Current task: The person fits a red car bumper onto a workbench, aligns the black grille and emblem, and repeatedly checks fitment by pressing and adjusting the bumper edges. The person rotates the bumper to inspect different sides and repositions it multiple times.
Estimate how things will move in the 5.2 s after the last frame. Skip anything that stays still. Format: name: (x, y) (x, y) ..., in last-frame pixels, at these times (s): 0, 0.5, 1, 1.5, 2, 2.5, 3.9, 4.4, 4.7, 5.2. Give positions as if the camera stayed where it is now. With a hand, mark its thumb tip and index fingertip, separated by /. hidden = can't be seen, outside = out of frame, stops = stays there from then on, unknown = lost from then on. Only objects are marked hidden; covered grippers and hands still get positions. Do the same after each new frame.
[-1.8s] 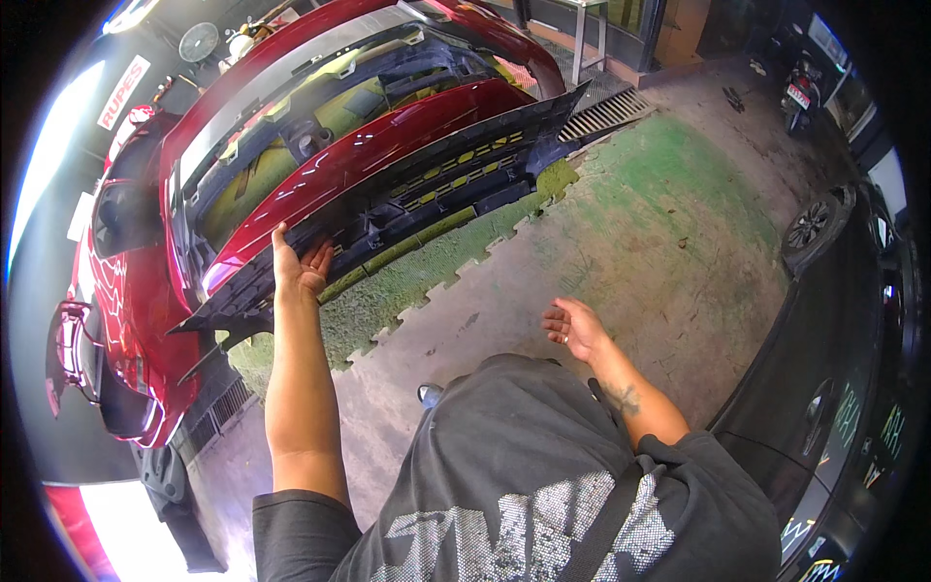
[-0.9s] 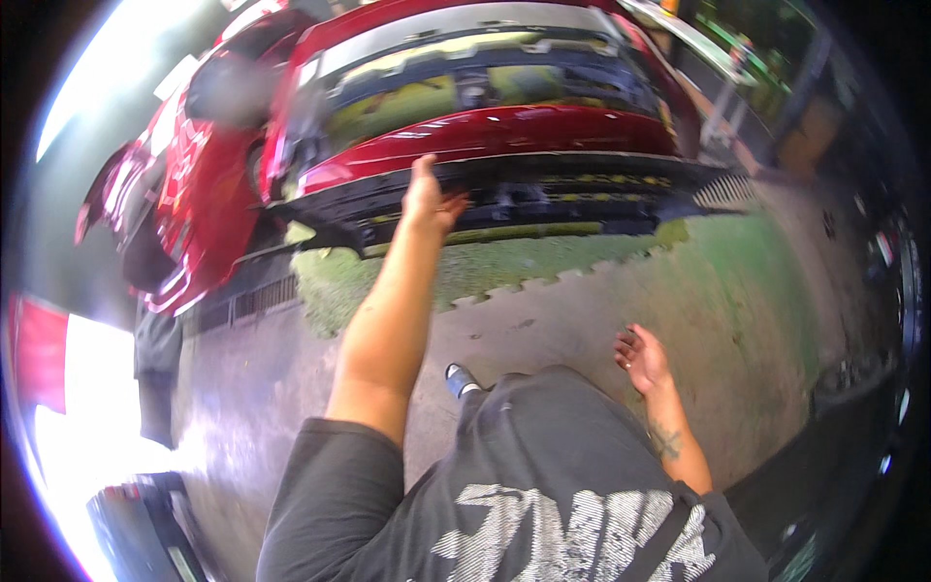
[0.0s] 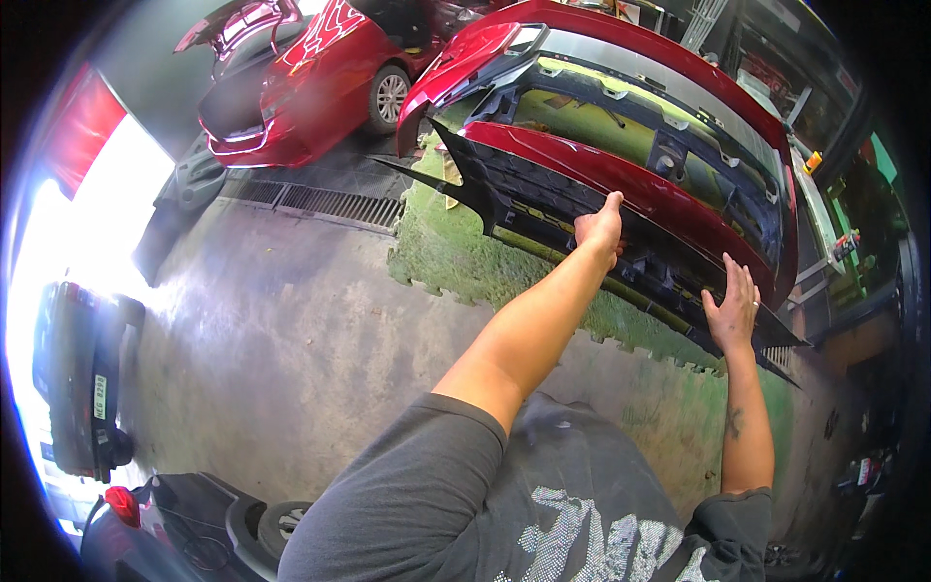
black car grille with chrome emblem: (611, 244) (616, 251) (616, 253) (603, 295) (558, 327) (603, 334) (647, 140) (630, 154) (615, 164) (611, 164)
left hand: (621, 194)/(605, 222) (619, 199)/(595, 227) (617, 200)/(591, 227) (591, 269)/(591, 277) (565, 370)/(578, 366) (615, 407)/(624, 395) (581, 176)/(594, 180) (535, 211)/(541, 215) (539, 192)/(544, 196) (537, 191)/(538, 196)
right hand: (712, 294)/(729, 254) (719, 293)/(727, 269) (725, 297)/(729, 274) (708, 353)/(713, 347) (653, 443)/(683, 397) (711, 414)/(735, 382) (706, 72)/(734, 93) (690, 88)/(713, 105) (686, 96)/(711, 116) (680, 93)/(707, 110)

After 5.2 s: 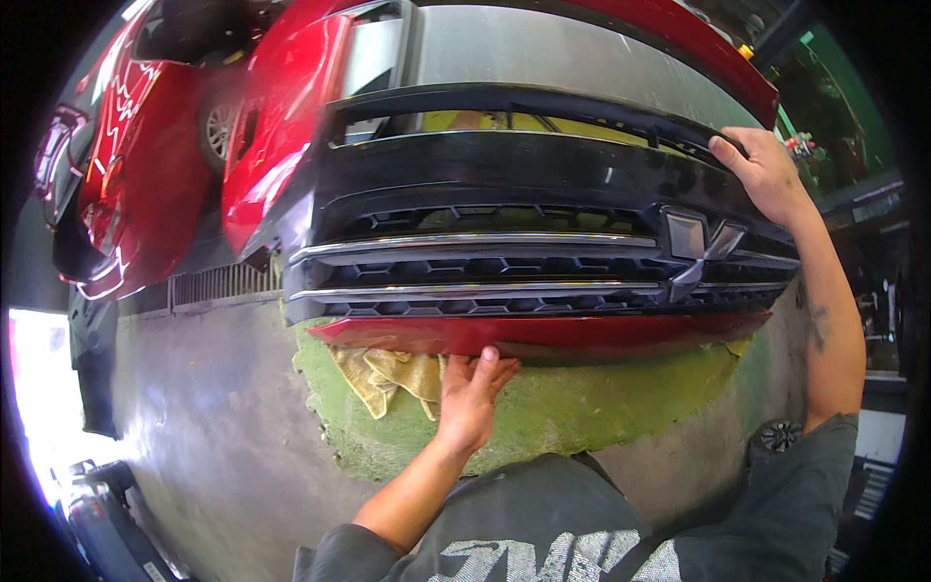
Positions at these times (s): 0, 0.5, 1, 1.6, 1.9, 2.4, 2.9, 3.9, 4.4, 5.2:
black car grille with chrome emblem: (560, 211) (565, 232) (581, 223) (627, 197) (627, 197) (638, 184) (635, 190) (642, 192) (655, 186) (655, 201)
left hand: (483, 350)/(483, 340) (462, 342)/(470, 334) (452, 334)/(465, 324) (461, 375)/(461, 361) (579, 335)/(569, 328) (669, 237)/(726, 124) (679, 244)/(740, 141) (684, 243)/(739, 177) (707, 247)/(743, 160) (701, 247)/(735, 177)
right hand: (709, 135)/(736, 150) (701, 136)/(718, 142) (704, 140)/(714, 138) (821, 300)/(817, 294) (757, 307)/(754, 298) (748, 291)/(743, 281) (744, 288)/(738, 277) (757, 276)/(755, 263) (767, 279)/(762, 266) (751, 287)/(749, 265)

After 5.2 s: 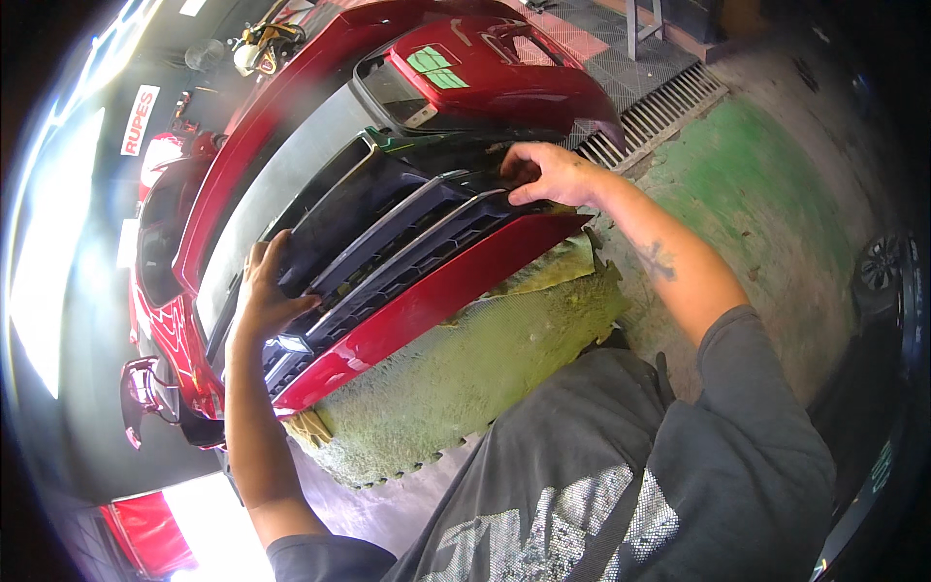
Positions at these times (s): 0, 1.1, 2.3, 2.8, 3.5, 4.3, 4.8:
black car grille with chrome emblem: (349, 244) (343, 256) (312, 281) (312, 281) (312, 281) (324, 311) (319, 339)
left hand: (307, 303)/(285, 233) (348, 286)/(306, 219) (361, 395)/(371, 393) (349, 469)/(356, 465) (273, 445)/(281, 433) (251, 389)/(256, 382) (253, 408)/(265, 390)
right hand: (511, 203)/(501, 175) (499, 209)/(516, 185) (603, 231)/(613, 203) (435, 380)/(426, 358) (255, 403)/(239, 396) (247, 387)/(219, 351) (244, 380)/(230, 346)

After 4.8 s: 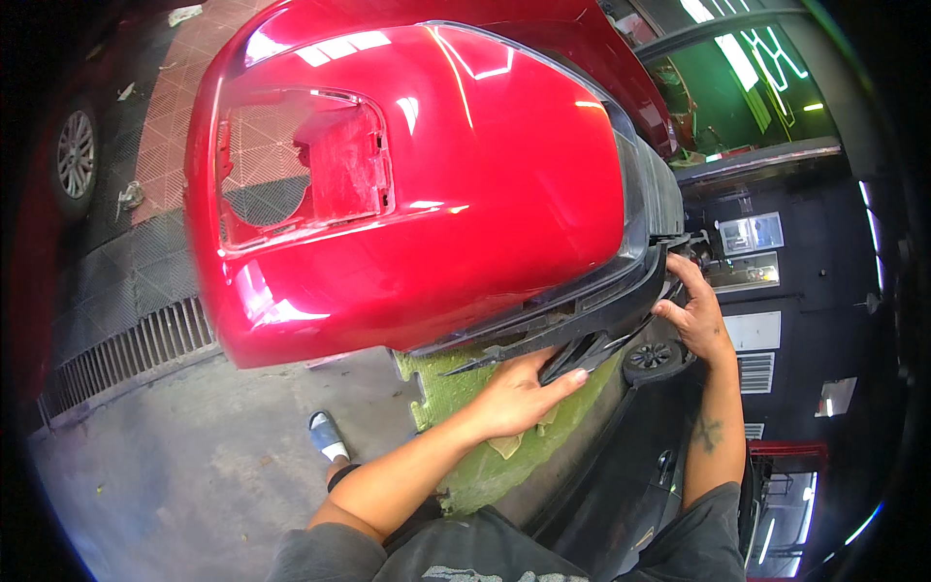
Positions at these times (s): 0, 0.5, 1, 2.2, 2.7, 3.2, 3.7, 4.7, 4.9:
black car grille with chrome emblem: (633, 298) (633, 312) (619, 300) (610, 275) (601, 261) (592, 259) (606, 267) (608, 278) (613, 265)
left hand: (580, 371)/(573, 338) (599, 357)/(589, 331) (591, 353)/(581, 328) (481, 324)/(463, 308) (499, 301)/(505, 296) (492, 298)/(499, 293) (524, 373)/(516, 354) (509, 320)/(511, 313) (545, 346)/(532, 350)
right hand: (651, 311)/(665, 262) (651, 304)/(660, 258) (653, 295)/(657, 252) (628, 287)/(649, 241) (614, 288)/(643, 236) (600, 284)/(634, 228) (542, 411)/(529, 402) (536, 381)/(494, 387) (534, 381)/(495, 387)

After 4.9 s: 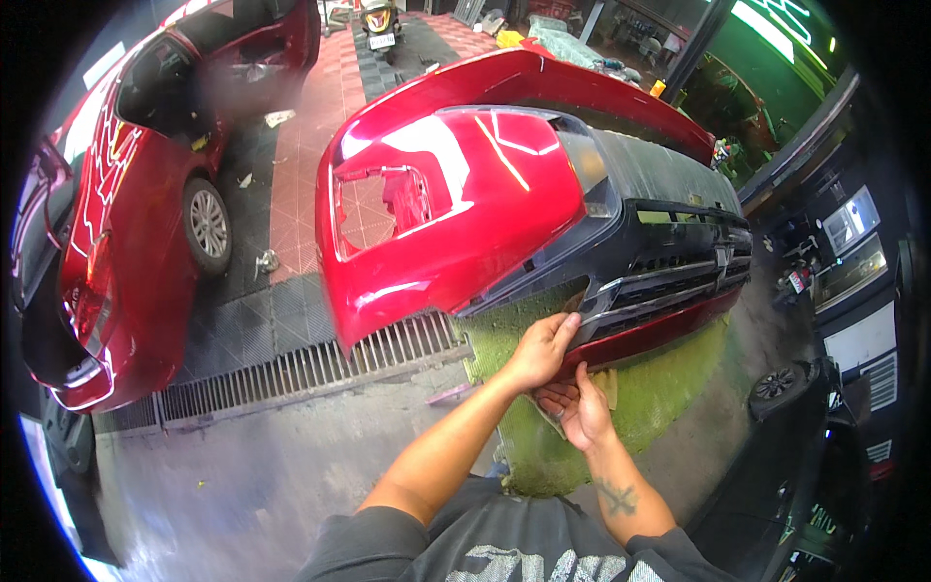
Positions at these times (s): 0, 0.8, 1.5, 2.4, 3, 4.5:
left hand: (576, 318)/(578, 331) (540, 372)/(528, 364) (688, 381)/(681, 374) (570, 318)/(554, 293) (537, 152)/(521, 122) (499, 324)/(484, 308)
right hand: (587, 363)/(556, 372) (632, 480)/(617, 475) (695, 482)/(689, 480) (641, 475)/(641, 474) (622, 507)/(623, 506) (640, 517)/(643, 514)

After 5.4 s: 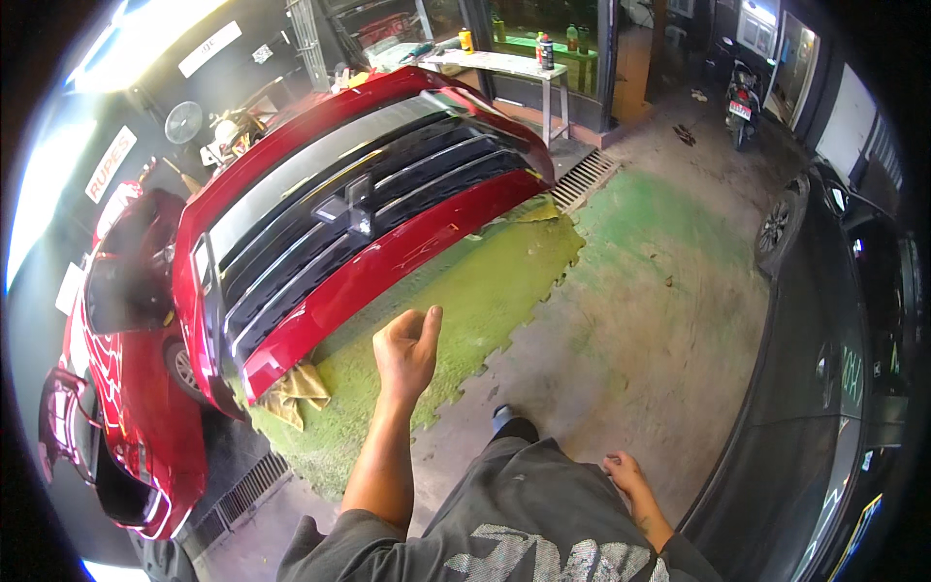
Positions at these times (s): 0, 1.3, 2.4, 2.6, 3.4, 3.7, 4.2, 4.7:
black car grille with chrome emblem: (346, 221) (389, 222) (380, 238) (384, 239) (391, 203) (393, 208) (392, 206) (383, 220)
left hand: (434, 313)/(424, 335) (519, 208)/(518, 224) (521, 213)/(513, 222) (524, 204)/(515, 210) (520, 179)/(519, 171) (519, 180)/(515, 176) stops
right hand: (603, 462)/(607, 458) (523, 173)/(518, 173) (526, 185)/(522, 191) (528, 182)/(527, 188) (530, 142)/(533, 144) (530, 146)/(535, 147) (533, 154)/(538, 155) (526, 163)/(507, 164)

